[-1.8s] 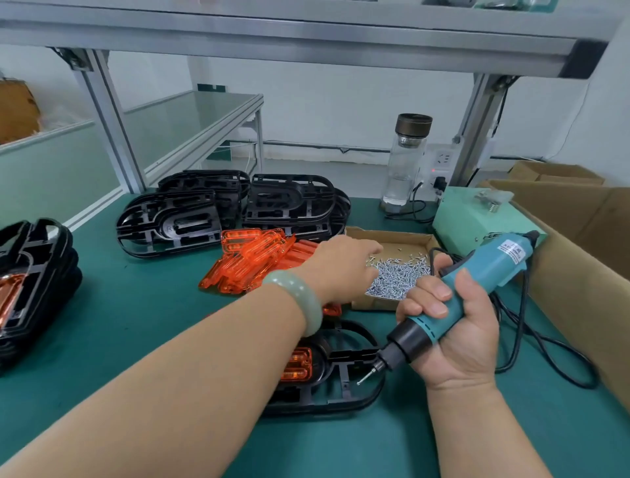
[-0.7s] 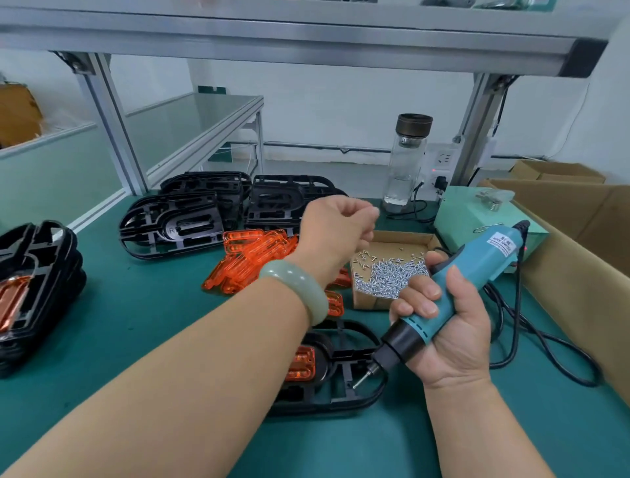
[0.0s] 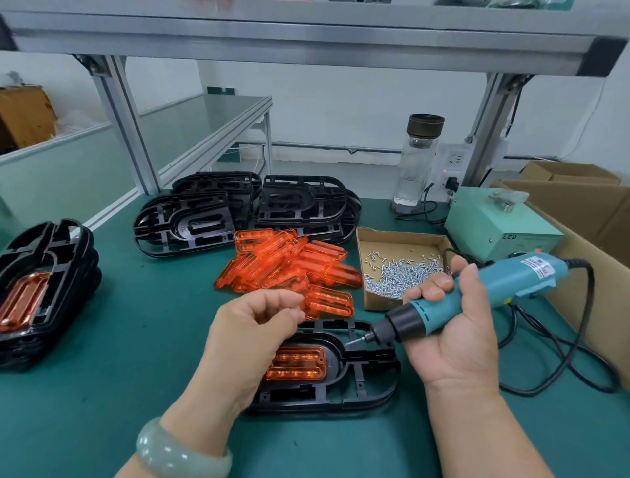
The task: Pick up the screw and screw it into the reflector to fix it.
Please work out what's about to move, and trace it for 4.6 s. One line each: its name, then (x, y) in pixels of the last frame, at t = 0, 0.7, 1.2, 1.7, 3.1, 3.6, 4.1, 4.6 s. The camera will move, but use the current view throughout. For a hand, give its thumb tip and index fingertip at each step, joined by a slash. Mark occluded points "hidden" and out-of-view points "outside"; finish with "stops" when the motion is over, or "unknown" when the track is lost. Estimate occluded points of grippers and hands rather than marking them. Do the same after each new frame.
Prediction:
teal electric screwdriver: (465, 299) (455, 305) (455, 306) (455, 305) (468, 303) (468, 298) (480, 290) (488, 286)
black plastic base: (325, 369) (325, 369) (325, 369) (325, 369) (319, 368) (344, 376) (349, 376) (352, 378)
orange reflector: (296, 364) (296, 364) hidden hidden (288, 363) (319, 372) (326, 372) (331, 372)
small silver screw: hidden (339, 331) (344, 331) (343, 331) (346, 330) (342, 344) (348, 352) (357, 358)
left hand: (301, 309)/(305, 293) (330, 327)/(341, 331) (337, 331)/(348, 335) (338, 331)/(345, 337) (311, 387)/(310, 308) (349, 409)/(338, 310) (332, 341)/(334, 308) (339, 352)/(334, 309)
right hand: (465, 263)/(456, 258) (472, 267)/(456, 272) (468, 267)/(453, 270) (461, 264)/(449, 272) (474, 261)/(467, 273) (458, 258)/(456, 266) (449, 259)/(457, 257) (451, 262)/(459, 254)

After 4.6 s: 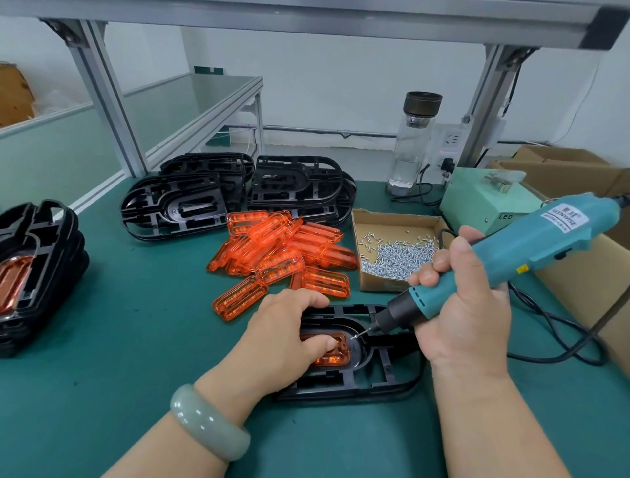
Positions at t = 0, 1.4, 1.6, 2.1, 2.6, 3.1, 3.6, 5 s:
teal electric screwdriver: (487, 263) (398, 211) (399, 212) (398, 213) (392, 218) (453, 242) (460, 242) (478, 252)
small silver screw: (354, 337) hidden hidden hidden hidden hidden hidden (343, 344)
left hand: (336, 332)/(331, 290) (331, 341)/(339, 294) (332, 341)/(337, 292) (333, 338)/(341, 292) (333, 339)/(338, 292) (333, 338)/(338, 291) (333, 337)/(339, 291) (376, 241)/(387, 242)
right hand: (450, 240)/(458, 231) (339, 244)/(342, 214) (336, 245)/(342, 215) (337, 250)/(340, 223) (329, 258)/(332, 226) (379, 261)/(389, 225) (386, 254)/(397, 217) (454, 236)/(444, 213)

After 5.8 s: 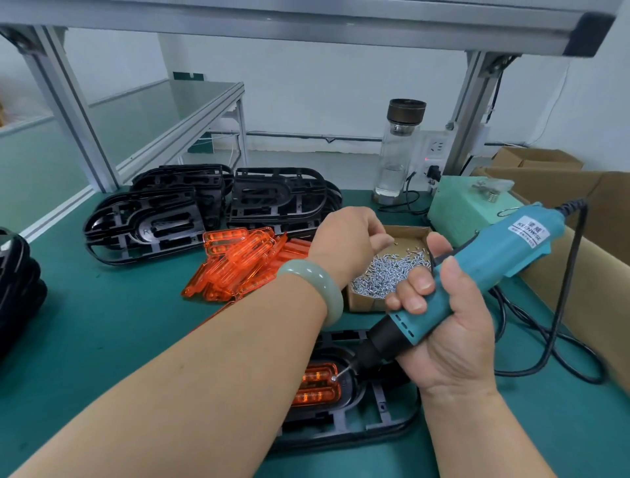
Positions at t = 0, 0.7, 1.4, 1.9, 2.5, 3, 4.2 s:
teal electric screwdriver: (465, 279) (466, 286) (458, 299) (446, 303) stops
left hand: (391, 233)/(382, 239) (318, 206)/(321, 217) (301, 332)/(298, 308) (311, 336)/(326, 333) (317, 340)/(331, 339) (316, 339)/(324, 354) (316, 340)/(321, 350)
right hand: (441, 260)/(428, 238) (445, 258)/(435, 239) (463, 259)/(454, 252) (454, 261)/(447, 259) (449, 261)/(442, 261) (442, 258)/(442, 262) (441, 262)/(442, 264)

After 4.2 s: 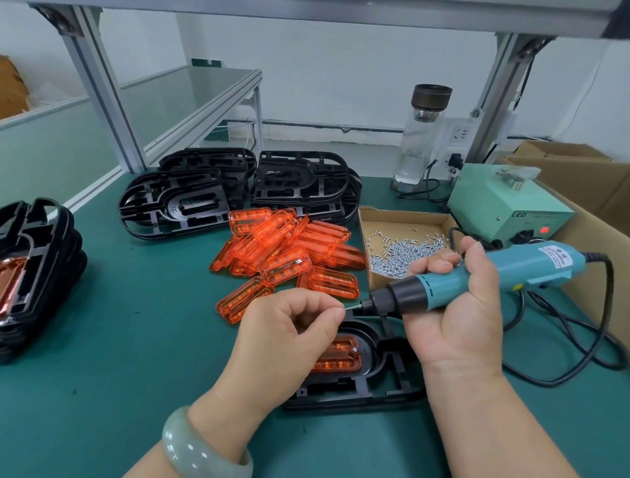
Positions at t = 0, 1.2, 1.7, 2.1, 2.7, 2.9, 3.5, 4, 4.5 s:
teal electric screwdriver: (468, 281) (462, 264) (459, 263) (454, 256) (348, 214) (361, 211) (342, 215) (360, 212) (353, 210)
orange reflector: (336, 356) (350, 361) stops
small silver screw: (345, 309) (326, 346) (329, 353) (326, 356) (322, 364) (321, 363) hidden hidden hidden
left hand: (341, 310)/(347, 318) (351, 409)/(331, 294) (353, 410)/(331, 296) (352, 411)/(331, 296) (358, 416)/(344, 316) (358, 409)/(347, 314) (359, 409)/(336, 327) (357, 411)/(344, 314) (355, 413)/(339, 332)
right hand: (465, 241)/(466, 244) (431, 238)/(436, 238) (417, 242)/(423, 236) (405, 244)/(413, 234) (293, 248)/(296, 221) (305, 234)/(304, 215) (284, 260)/(282, 231) (300, 257)/(296, 232) (299, 245)/(295, 227)

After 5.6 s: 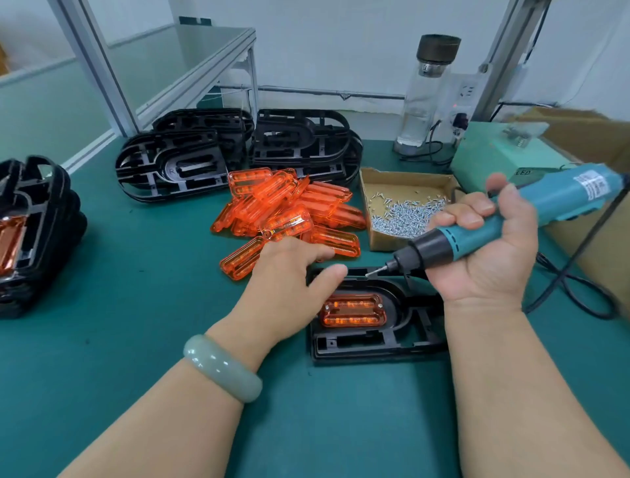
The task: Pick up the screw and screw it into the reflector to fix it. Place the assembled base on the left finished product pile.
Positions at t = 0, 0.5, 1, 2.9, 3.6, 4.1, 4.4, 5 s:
teal electric screwdriver: (500, 221) (499, 225) (501, 226) (474, 230) (467, 229) (466, 231) (464, 228) (464, 224)
black plastic base: (379, 316) (380, 317) (372, 305) (23, 206) outside outside stops
orange reflector: (352, 310) (355, 312) (345, 304) (11, 229) outside outside stops
left hand: (344, 266)/(340, 266) (365, 290)/(357, 262) (344, 269)/(345, 249) outside (39, 254)/outside (106, 213)/(64, 168) (176, 210)/(156, 175) (183, 188)/(191, 172)
right hand: (497, 186)/(493, 182) (496, 190)/(491, 183) (504, 192)/(495, 183) (469, 196)/(465, 192) (461, 196)/(457, 191) (461, 197)/(456, 192) (460, 196)/(453, 190) (459, 196)/(452, 186)

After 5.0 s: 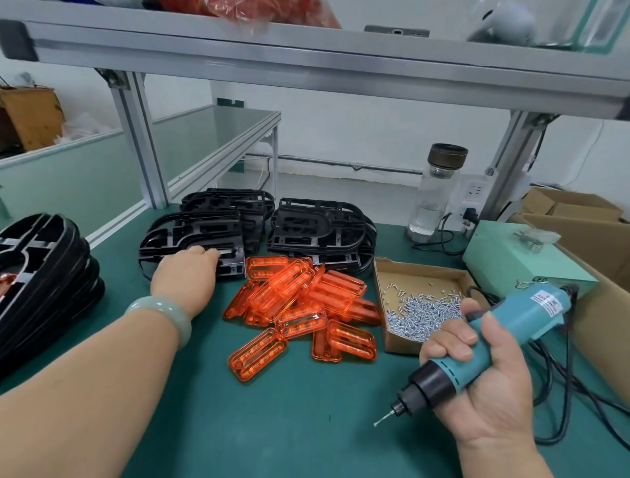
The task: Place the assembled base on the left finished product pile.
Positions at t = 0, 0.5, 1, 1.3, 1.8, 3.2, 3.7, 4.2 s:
teal electric screwdriver: (487, 347) (491, 350) (492, 353) (489, 353) (490, 355) (496, 354) stops
black plastic base: (195, 243) (212, 247) (241, 305) (241, 316) (266, 363) (345, 420) stops
orange reflector: (257, 355) (257, 355) (257, 355) (257, 355) (257, 355) (257, 355) (262, 352) (275, 323)
left hand: (202, 268)/(212, 251) (218, 281)/(223, 261) (232, 320)/(236, 336) (225, 342)/(234, 312) (233, 341)/(230, 330) (298, 327)/(298, 324) (268, 355)/(264, 351) (267, 343)/(273, 307)
right hand: (480, 314)/(472, 304) (483, 314)/(476, 306) (480, 316)/(471, 310) (478, 317)/(469, 311) (481, 319)/(472, 312) (501, 319)/(490, 308) (501, 320)/(491, 312) (511, 327)/(485, 307)

